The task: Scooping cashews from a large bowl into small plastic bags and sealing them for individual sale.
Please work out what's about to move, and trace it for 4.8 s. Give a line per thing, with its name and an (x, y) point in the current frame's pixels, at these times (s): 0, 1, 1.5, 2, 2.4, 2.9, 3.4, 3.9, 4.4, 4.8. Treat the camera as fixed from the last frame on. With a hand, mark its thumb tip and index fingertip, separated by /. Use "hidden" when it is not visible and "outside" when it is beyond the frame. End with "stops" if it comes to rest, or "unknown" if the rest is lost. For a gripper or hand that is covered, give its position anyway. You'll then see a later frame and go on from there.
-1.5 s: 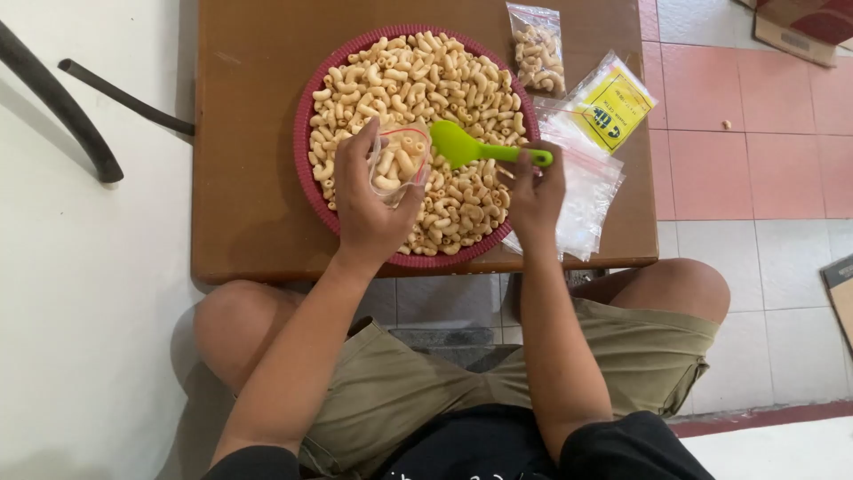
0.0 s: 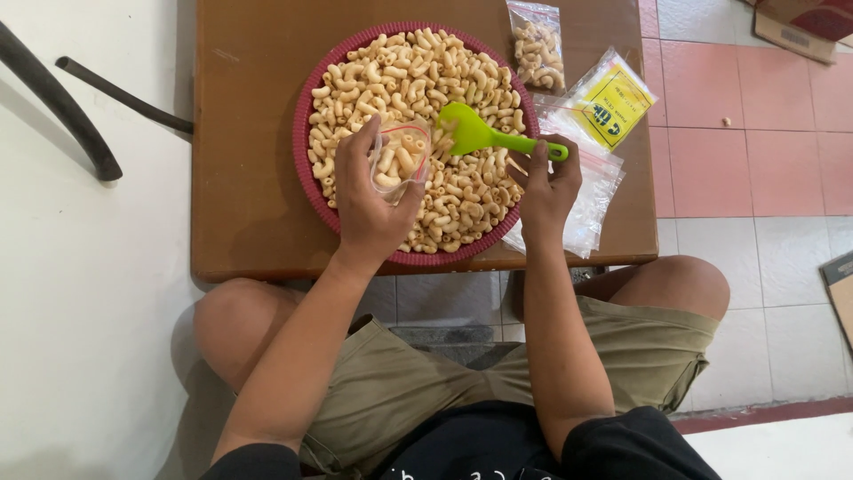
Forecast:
green plastic spoon: (494, 137) (495, 146) (502, 144) (504, 134) (529, 127) (486, 152) (484, 150) (498, 146) (506, 136) (535, 121)
right hand: (545, 144)/(542, 138) (552, 148)/(546, 146) (565, 145)/(558, 146) (607, 178)/(600, 152) (589, 139)/(588, 129) (539, 150)/(532, 149) (536, 149)/(530, 150) (561, 146)/(551, 149) (606, 179)/(603, 153) (597, 143)/(598, 130)

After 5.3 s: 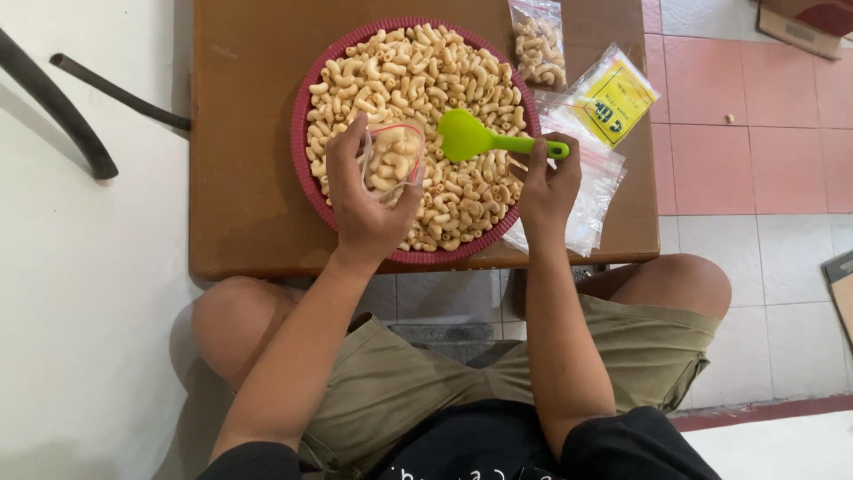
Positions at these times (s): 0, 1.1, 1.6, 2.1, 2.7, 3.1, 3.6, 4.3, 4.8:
green plastic spoon: (496, 141) (488, 146) (513, 137) (505, 137) (500, 142) (485, 146) (508, 145) (503, 139) (500, 139)
right hand: (545, 143)/(543, 137) (543, 147)/(536, 146) (585, 139)/(577, 138) (615, 180)/(612, 153) (540, 141)/(539, 137) (542, 145)/(535, 144) (573, 144)/(565, 146) (617, 180)/(614, 152) (559, 142)/(561, 142)

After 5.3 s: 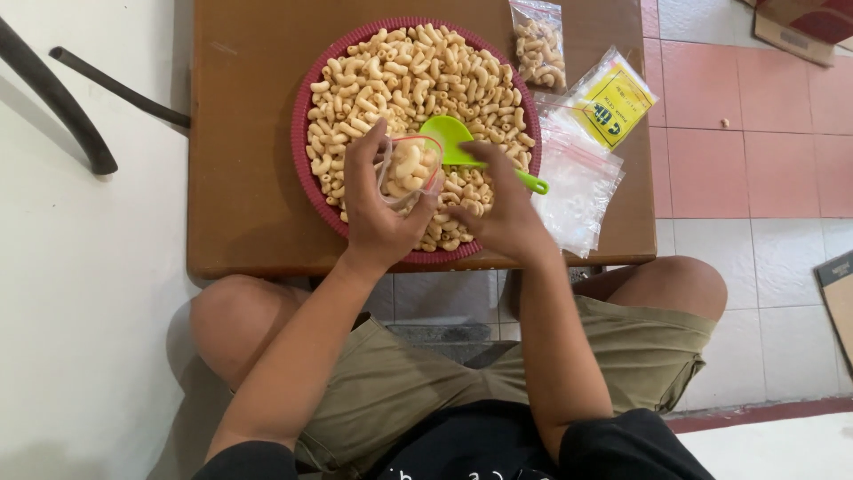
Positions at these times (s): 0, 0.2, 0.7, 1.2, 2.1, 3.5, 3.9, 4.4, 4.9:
clear zip bag of cashews: (409, 169) (415, 173) (409, 173) (458, 157) (452, 168) (442, 173) (436, 176) (439, 185) (437, 174)
left hand: (436, 180)/(379, 123) (444, 186)/(385, 126) (454, 199)/(367, 122) (452, 217)/(434, 143) (453, 201)/(438, 161) (443, 174)/(433, 166) (445, 178)/(436, 178) (442, 171)/(436, 161) (454, 192)/(439, 167)
right hand: (449, 213)/(463, 145) (405, 219)/(426, 145) (397, 224)/(414, 145) (447, 217)/(461, 140) (457, 190)/(450, 165) (451, 178)/(461, 151) (440, 177)/(438, 167) (446, 165)/(440, 176) (454, 170)/(442, 166)

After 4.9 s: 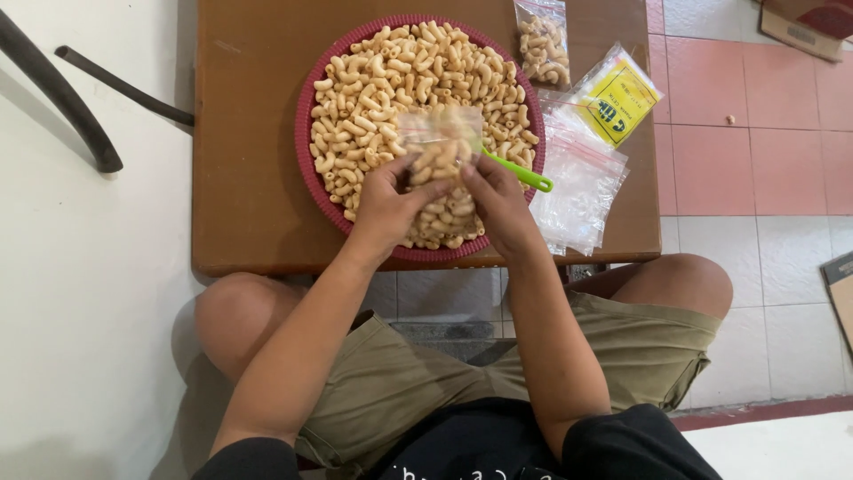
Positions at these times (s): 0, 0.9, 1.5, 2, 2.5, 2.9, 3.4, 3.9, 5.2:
clear zip bag of cashews: (441, 171) (438, 170) (449, 171) (451, 171) (443, 175) (446, 184) (454, 179) (449, 182) (445, 188)
left hand: (458, 189)/(443, 163) (452, 175)/(436, 157) (448, 179)/(434, 147) (444, 184)/(432, 141) (446, 169)/(432, 182) (444, 171)/(430, 161) (455, 192)/(438, 161) (458, 190)/(434, 163) (448, 169)/(437, 184)
right hand: (458, 166)/(446, 162) (448, 178)/(449, 149) (461, 172)/(462, 159) (462, 184)/(464, 164) (444, 187)/(450, 161) (450, 180)/(458, 164) (449, 179)/(465, 158) (445, 185)/(460, 171) (440, 169)/(443, 169)

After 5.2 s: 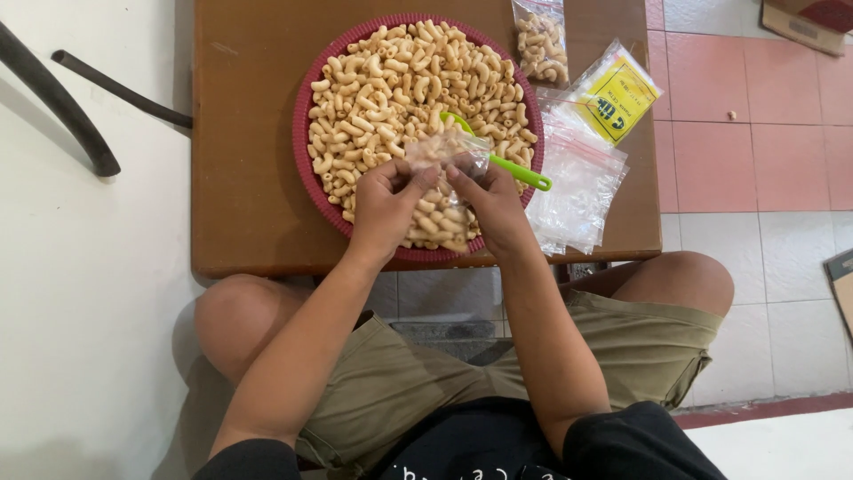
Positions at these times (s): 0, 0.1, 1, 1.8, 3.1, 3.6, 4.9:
clear zip bag of cashews: (443, 188) (444, 189) (448, 190) (447, 189) (447, 200) (449, 191) (461, 147)
left hand: (445, 169)/(435, 184) (438, 171)/(437, 171) (417, 156)/(426, 159) (413, 157)/(416, 164) (451, 183)/(442, 181) (437, 176)/(425, 180) (462, 205)/(432, 159)
right hand: (437, 169)/(440, 169) (437, 168)/(438, 170) (477, 149)/(472, 157) (487, 155)/(492, 158) (451, 180)/(459, 176) (484, 156)/(487, 163) (456, 179)/(458, 154)

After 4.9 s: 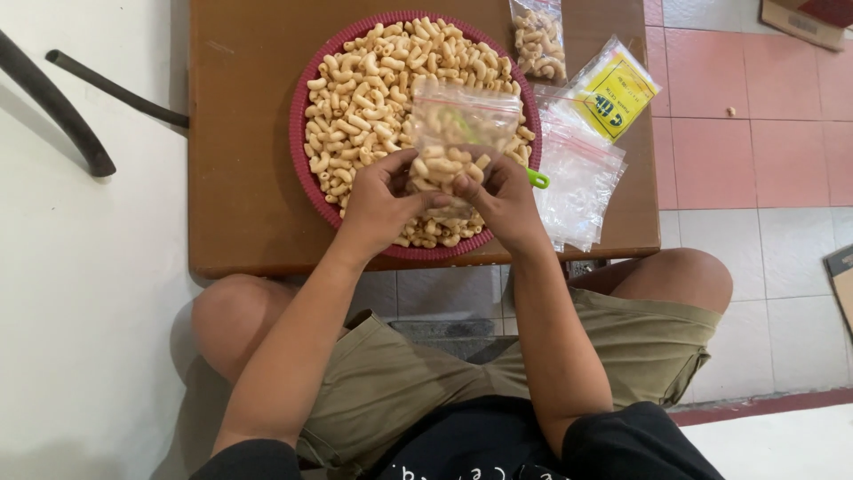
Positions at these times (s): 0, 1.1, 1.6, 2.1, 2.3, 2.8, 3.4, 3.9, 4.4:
clear zip bag of cashews: (457, 144) (453, 136) (442, 135) (440, 139) (434, 141) (433, 132) (424, 133) (432, 132) (532, 28)
left hand: (458, 202)/(428, 157) (458, 204)/(436, 146) (452, 191)/(428, 137) (452, 190)/(429, 141) (445, 182)/(430, 147) (446, 174)/(429, 141) (443, 186)/(422, 138) (438, 166)/(424, 132) (444, 173)/(436, 146)
right hand: (452, 176)/(454, 151) (442, 197)/(453, 168) (445, 198)/(457, 150) (451, 185)/(455, 158) (448, 194)/(453, 165) (451, 173)/(456, 164) (445, 182)/(448, 147) (449, 187)/(459, 142) (544, 102)/(574, 88)

